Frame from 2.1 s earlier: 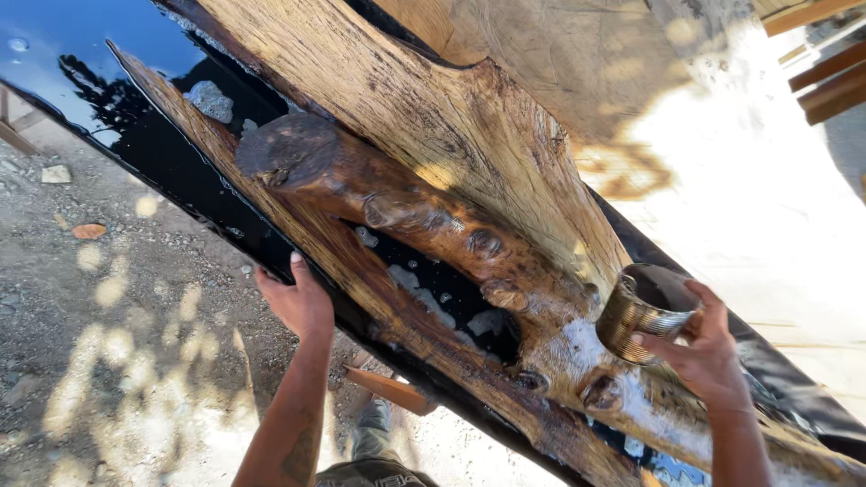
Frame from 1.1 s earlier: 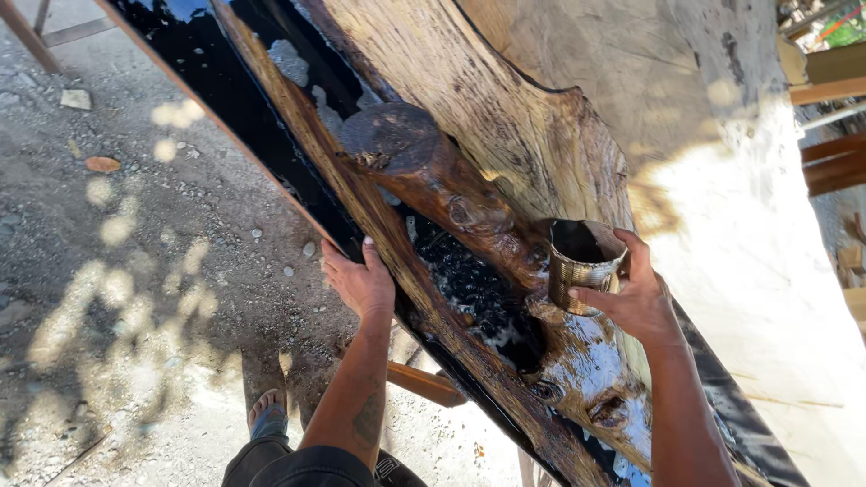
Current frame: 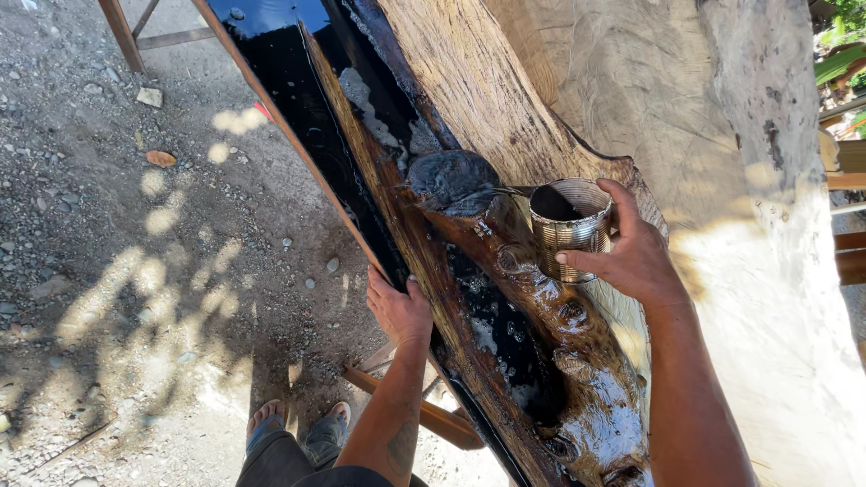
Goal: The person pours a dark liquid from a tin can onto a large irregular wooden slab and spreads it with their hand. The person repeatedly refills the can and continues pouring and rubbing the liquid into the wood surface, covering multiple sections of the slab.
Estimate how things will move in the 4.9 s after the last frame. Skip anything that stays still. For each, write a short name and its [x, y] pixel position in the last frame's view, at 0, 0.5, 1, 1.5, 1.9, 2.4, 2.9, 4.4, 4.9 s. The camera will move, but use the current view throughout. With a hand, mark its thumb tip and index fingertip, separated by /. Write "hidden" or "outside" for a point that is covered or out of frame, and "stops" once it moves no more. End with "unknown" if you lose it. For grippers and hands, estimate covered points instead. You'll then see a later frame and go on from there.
ribbed metal tin can: [570, 227] [568, 258] [569, 244] [651, 233] [659, 211] [691, 276] [691, 206] [607, 323] [571, 312]
right hand: [556, 263]/[605, 178] [561, 293]/[600, 206] [560, 280]/[604, 193] [637, 250]/[686, 190] [642, 220]/[699, 168] [673, 284]/[718, 232] [673, 222]/[716, 156] [605, 344]/[613, 308] [576, 316]/[572, 295]

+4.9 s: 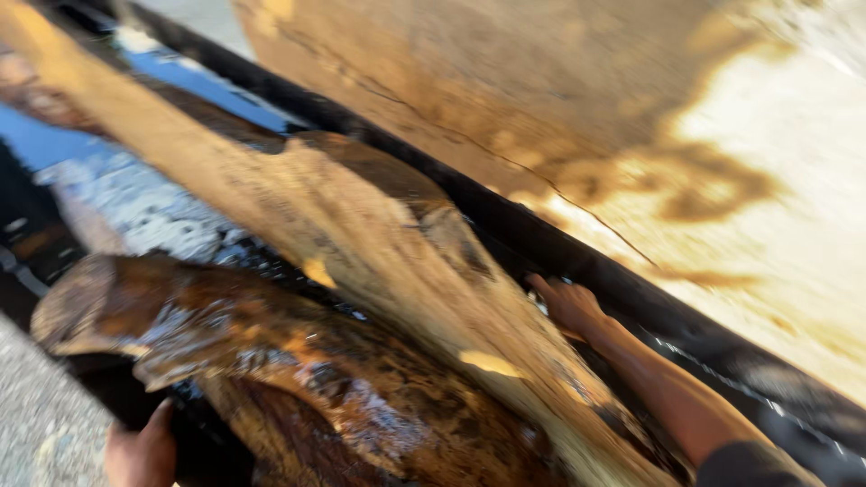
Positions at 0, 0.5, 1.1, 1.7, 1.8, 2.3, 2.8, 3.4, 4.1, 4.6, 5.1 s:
ribbed metal tin can: [539, 300] [575, 239] [536, 243] [465, 213] [454, 200] [369, 156] [291, 127] [185, 97] [128, 54] [81, 20] [159, 71]
left hand: [171, 393]/[143, 413] [177, 391]/[153, 406] [208, 391]/[169, 397] [223, 391]/[180, 395] [225, 389]/[185, 395] [91, 395]/[97, 403] outside outside outside stops
right hand: [547, 304]/[530, 278] [576, 281]/[608, 227] [514, 275]/[596, 182] [442, 240]/[497, 148] [434, 231]/[486, 132] [353, 197]/[389, 86] [271, 170]/[312, 66] [168, 135]/[201, 56] [112, 79]/[139, 16] [67, 44]/outside [138, 97]/[172, 17]

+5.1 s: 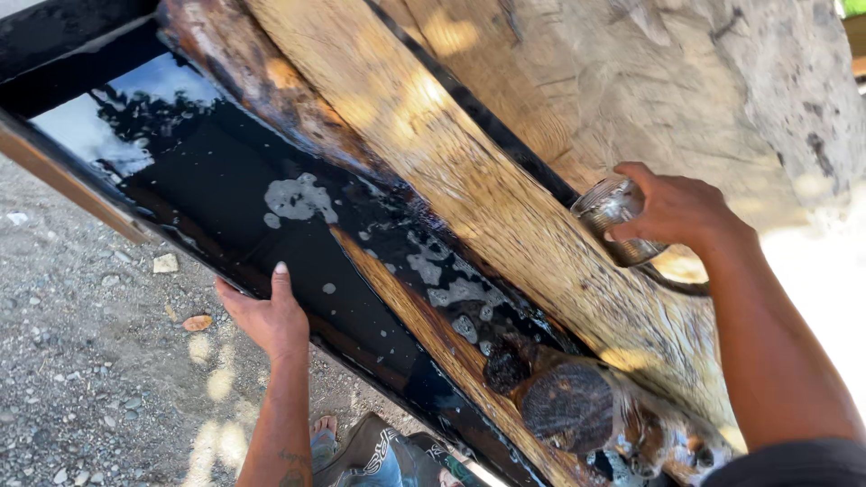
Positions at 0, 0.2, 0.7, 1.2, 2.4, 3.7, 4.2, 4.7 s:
ribbed metal tin can: [618, 221] [637, 254] [412, 271] [291, 241] [429, 166] [437, 65] outside outside
left hand: [282, 267]/[217, 277] [276, 260]/[211, 270] [269, 260]/[214, 269] [71, 126]/[32, 161] [242, 131]/[182, 75] [316, 13]/outside [305, 25]/outside [263, 32]/outside
right hand: [613, 243]/[621, 172] [635, 276]/[664, 203] [416, 305]/[418, 228] [280, 262]/[289, 202] [411, 195]/[474, 134] [418, 86]/[471, 17] [374, 13]/outside outside

